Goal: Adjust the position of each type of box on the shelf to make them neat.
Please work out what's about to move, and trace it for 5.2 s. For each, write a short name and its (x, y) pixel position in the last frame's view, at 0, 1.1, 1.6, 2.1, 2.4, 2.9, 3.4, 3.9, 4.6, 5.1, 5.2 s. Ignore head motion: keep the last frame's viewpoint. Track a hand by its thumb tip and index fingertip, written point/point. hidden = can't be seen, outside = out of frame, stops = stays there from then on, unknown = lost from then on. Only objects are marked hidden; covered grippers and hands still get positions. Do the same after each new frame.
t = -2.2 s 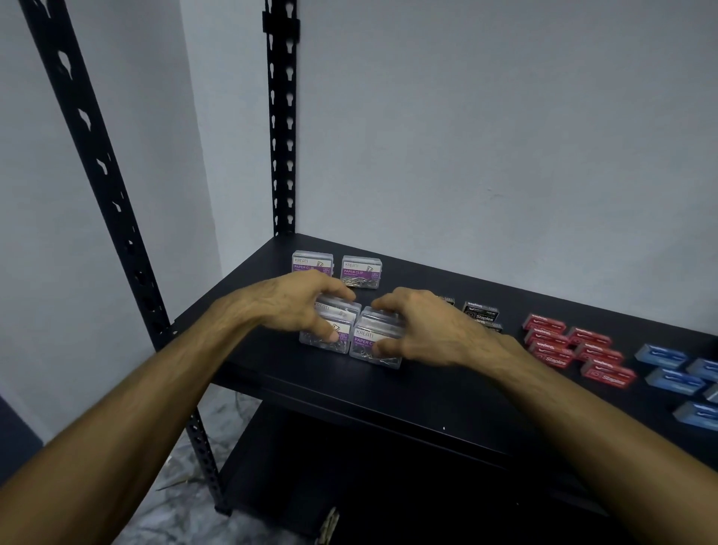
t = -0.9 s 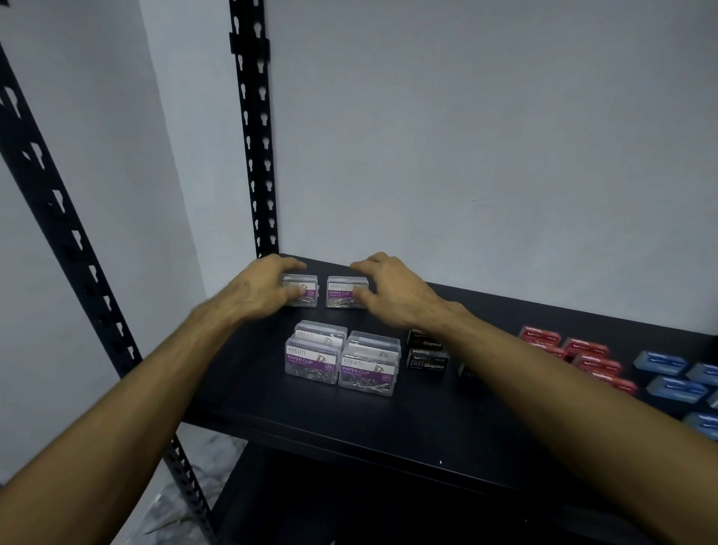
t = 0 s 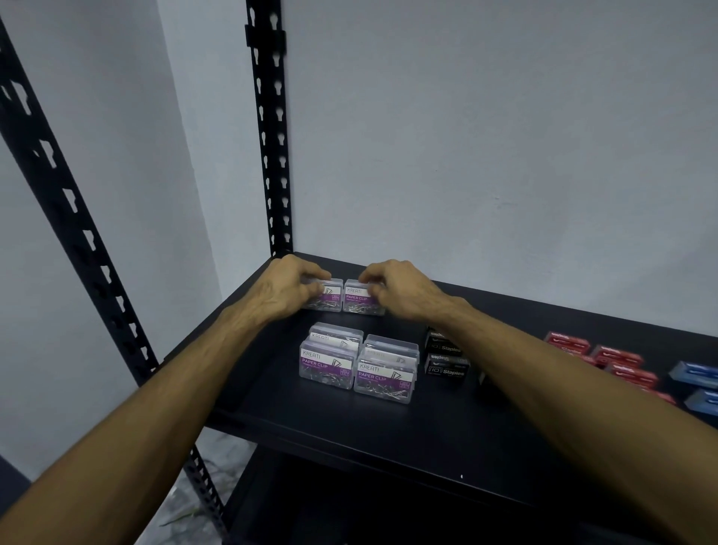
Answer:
clear paper clip box with purple label: (390, 349) (390, 349) (388, 346) (385, 342) (385, 341) (406, 352) stops
clear paper clip box with purple label: (324, 294) (348, 323) (347, 323) (347, 321) (347, 320) (353, 321) (361, 321) stops
clear paper clip box with purple label: (362, 298) (389, 328) (387, 330) (384, 326) (384, 325) (398, 329) stops
black staples box: (447, 367) (447, 367) (447, 367) (447, 367) (447, 367) (447, 367) (450, 369) (462, 384) (470, 397) (464, 396) (464, 396)
black staples box: hidden (501, 381) (501, 381) (501, 381) (501, 381) (501, 381) (500, 379) (506, 392) (511, 407) (518, 410) (518, 410)
left hand: (323, 284)/(327, 273) (337, 312)/(353, 314) (335, 383)/(360, 302) (333, 373)/(358, 304) (333, 372)/(358, 300) (412, 306)/(410, 271) (463, 360)/(468, 339) (476, 383)/(480, 370) (489, 397)/(494, 382) (460, 340)/(461, 324) (457, 343)/(457, 331)
right hand: (371, 283)/(362, 280) (394, 320)/(381, 317) (375, 392)/(379, 312) (377, 388)/(378, 326) (376, 386)/(376, 317) (451, 327)/(445, 310) (507, 376)/(503, 373) (512, 389)/(503, 383) (517, 406)/(504, 388) (514, 348)/(503, 331) (508, 344)/(499, 333)

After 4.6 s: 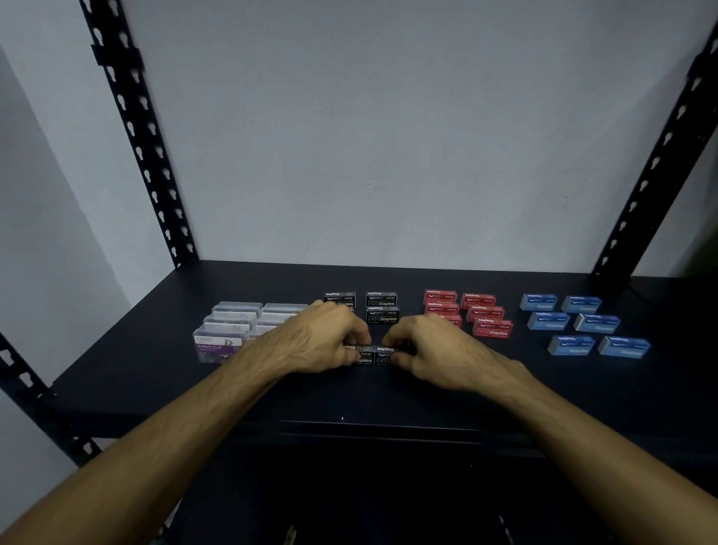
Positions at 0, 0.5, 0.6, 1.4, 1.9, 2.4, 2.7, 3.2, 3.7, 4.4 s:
black staples box: hidden (340, 316) (340, 317) (354, 320) (357, 336) (358, 344) stops
black staples box: (383, 316) (379, 316) (379, 316) (378, 320) (388, 336) (389, 345) stops
left hand: (366, 351)/(372, 338) (345, 310)/(348, 297) (344, 313)/(346, 304) (356, 315)/(360, 312) (363, 321)/(368, 327) (366, 332)/(372, 337) (376, 342)/(374, 337) (361, 363)/(368, 347) (370, 343)/(371, 323) (344, 301)/(347, 298)
right hand: (388, 353)/(381, 342) (387, 307)/(380, 295) (384, 306)/(378, 298) (380, 312)/(380, 321) (390, 321)/(384, 333) (391, 329)/(387, 343) (380, 343)/(384, 343) (388, 361)/(384, 347) (378, 345)/(380, 317) (388, 297)/(382, 297)

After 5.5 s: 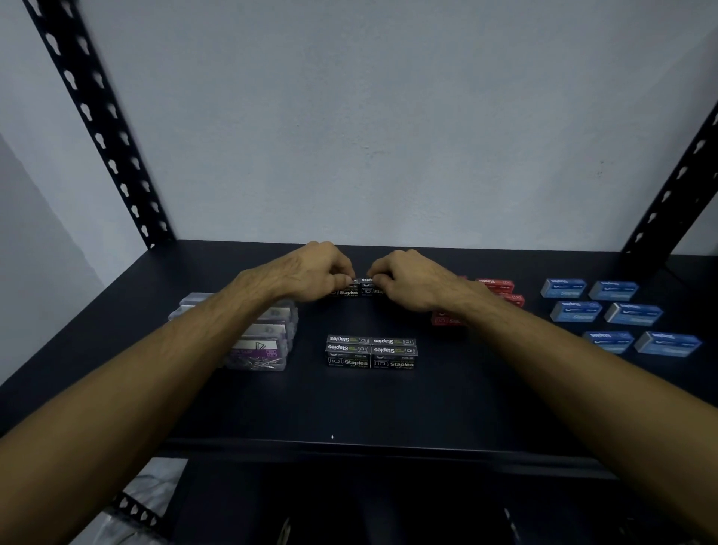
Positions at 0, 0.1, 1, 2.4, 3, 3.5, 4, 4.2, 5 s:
black staples box: (348, 289) (349, 291) (353, 330) (352, 335) (352, 334) hidden hidden hidden hidden
black staples box: (372, 288) (373, 290) (385, 328) (391, 334) stops
red staples box: (447, 319) (447, 319) hidden hidden hidden (453, 317) (456, 317) (459, 318) (458, 332)
red staples box: (523, 327) (523, 327) (523, 327) (523, 327) (517, 326) (513, 324) (501, 322) (499, 322) (500, 337)
left hand: (350, 278)/(354, 283) (350, 279)/(354, 286) (361, 316)/(366, 324) (356, 363)/(360, 334) (393, 313)/(384, 285) (461, 310)/(457, 297) (461, 315)/(460, 310) (465, 316)/(463, 311) (474, 330)/(472, 324)
right hand: (379, 275)/(370, 288) (380, 277)/(368, 289) (393, 313)/(382, 331) (387, 367)/(382, 338) (419, 329)/(419, 285) (518, 316)/(509, 308) (508, 316)/(498, 314) (504, 316)/(495, 312) (505, 328)/(494, 328)

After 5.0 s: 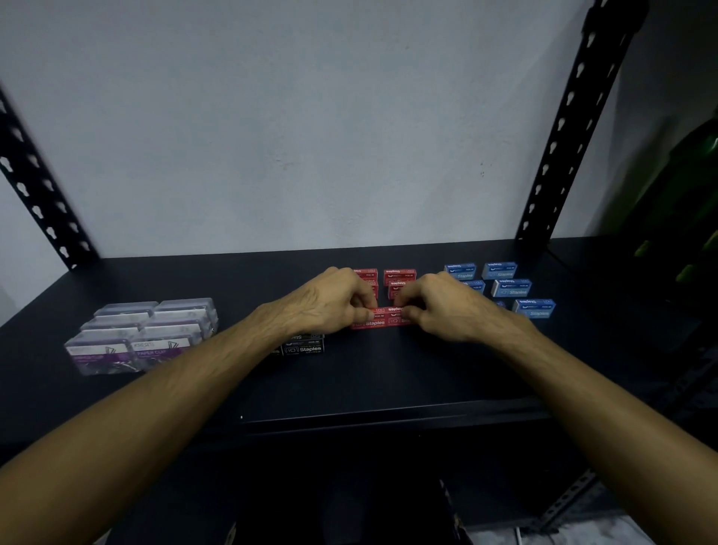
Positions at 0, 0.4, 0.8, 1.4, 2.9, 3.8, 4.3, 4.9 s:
red staples box: (369, 318) (368, 333) (369, 336) stops
red staples box: (399, 317) (401, 331) (406, 333) stops
red staples box: (369, 288) (369, 288) (369, 288) (366, 292) (366, 316) (372, 323) stops
red staples box: (395, 291) (395, 291) (395, 291) (398, 291) (399, 314) (402, 322) stops
left hand: (374, 313)/(375, 308) (376, 329)/(377, 325) (381, 317)/(380, 304) (367, 286)/(367, 282) (376, 305)/(377, 309) (382, 332)/(380, 324) (382, 312)/(377, 303) (370, 276)/(369, 270)
right hand: (401, 308)/(395, 310) (404, 324)/(397, 323) (401, 315)/(399, 311) (405, 281)/(397, 277) (400, 297)/(389, 304) (397, 338)/(394, 325) (395, 320)/(394, 304) (403, 275)/(395, 269)

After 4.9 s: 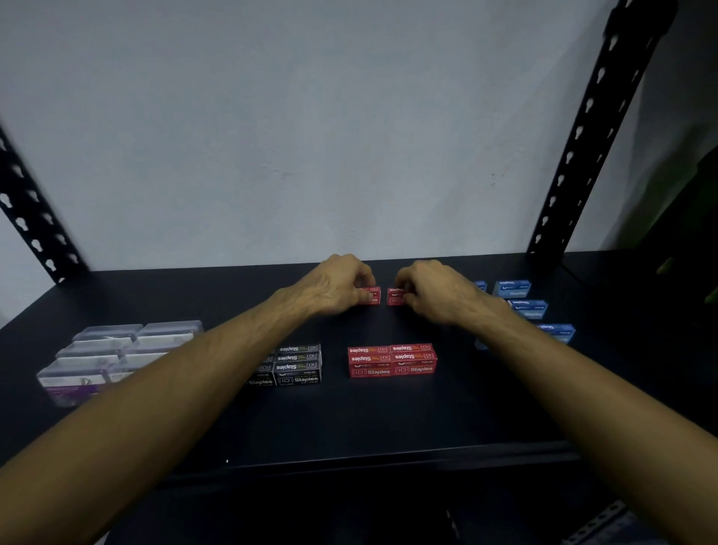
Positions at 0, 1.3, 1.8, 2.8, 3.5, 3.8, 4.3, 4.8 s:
red staples box: (368, 296) (367, 322) (373, 339) (371, 345) (371, 345) (371, 345) hidden hidden
red staples box: (397, 297) (403, 320) (405, 336) (410, 341) stops
blue staples box: (555, 333) (555, 333) (555, 333) (555, 333) (555, 333) (551, 333) (545, 334) (527, 340)
left hand: (372, 295)/(371, 288) (379, 306)/(381, 318) (384, 327)/(385, 336) (384, 373)/(385, 345) (397, 346)/(391, 317) (432, 295)/(430, 293) (506, 333)/(499, 318) (494, 342)/(493, 334)
right hand: (408, 294)/(400, 286) (405, 304)/(393, 315) (405, 325)/(396, 332) (402, 380)/(394, 344) (401, 363)/(397, 319) (454, 307)/(450, 290) (554, 331)/(538, 313) (536, 337)/(521, 328)

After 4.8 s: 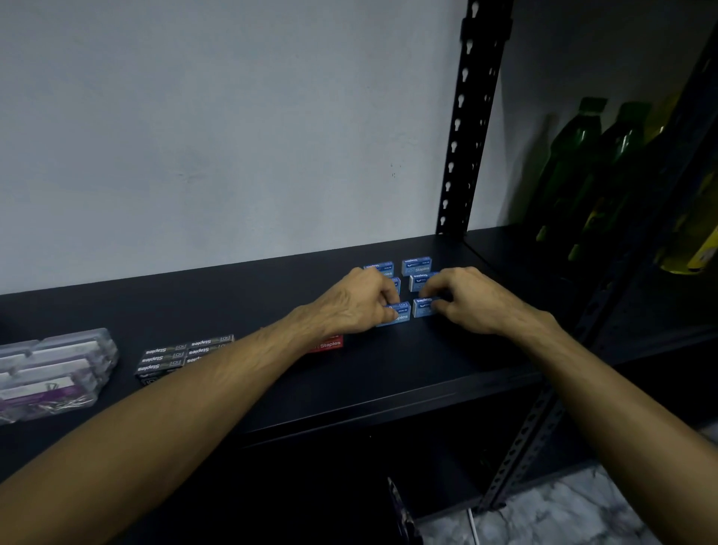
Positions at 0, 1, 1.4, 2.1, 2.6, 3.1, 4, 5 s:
blue staples box: (395, 314) (386, 323) stops
blue staples box: (425, 307) (417, 317) stops
blue staples box: (394, 285) (394, 285) (394, 285) (389, 287) (389, 288) (381, 304) (383, 313) (381, 320)
blue staples box: (421, 282) (421, 282) (421, 282) (420, 284) (411, 285) (412, 299) (416, 309) (417, 312)
left hand: (395, 312)/(395, 305) (389, 322)/(389, 315) (397, 319)/(389, 310) (389, 285)/(387, 283) (389, 284)/(388, 286) (385, 290)/(385, 300) (385, 302)/(388, 311) (379, 267)/(381, 264)
right hand: (430, 303)/(419, 297) (417, 313)/(406, 306) (414, 307)/(408, 297) (429, 274)/(413, 271) (418, 275)/(402, 275) (412, 284)/(400, 291) (412, 296)/(402, 305) (421, 255)/(409, 253)

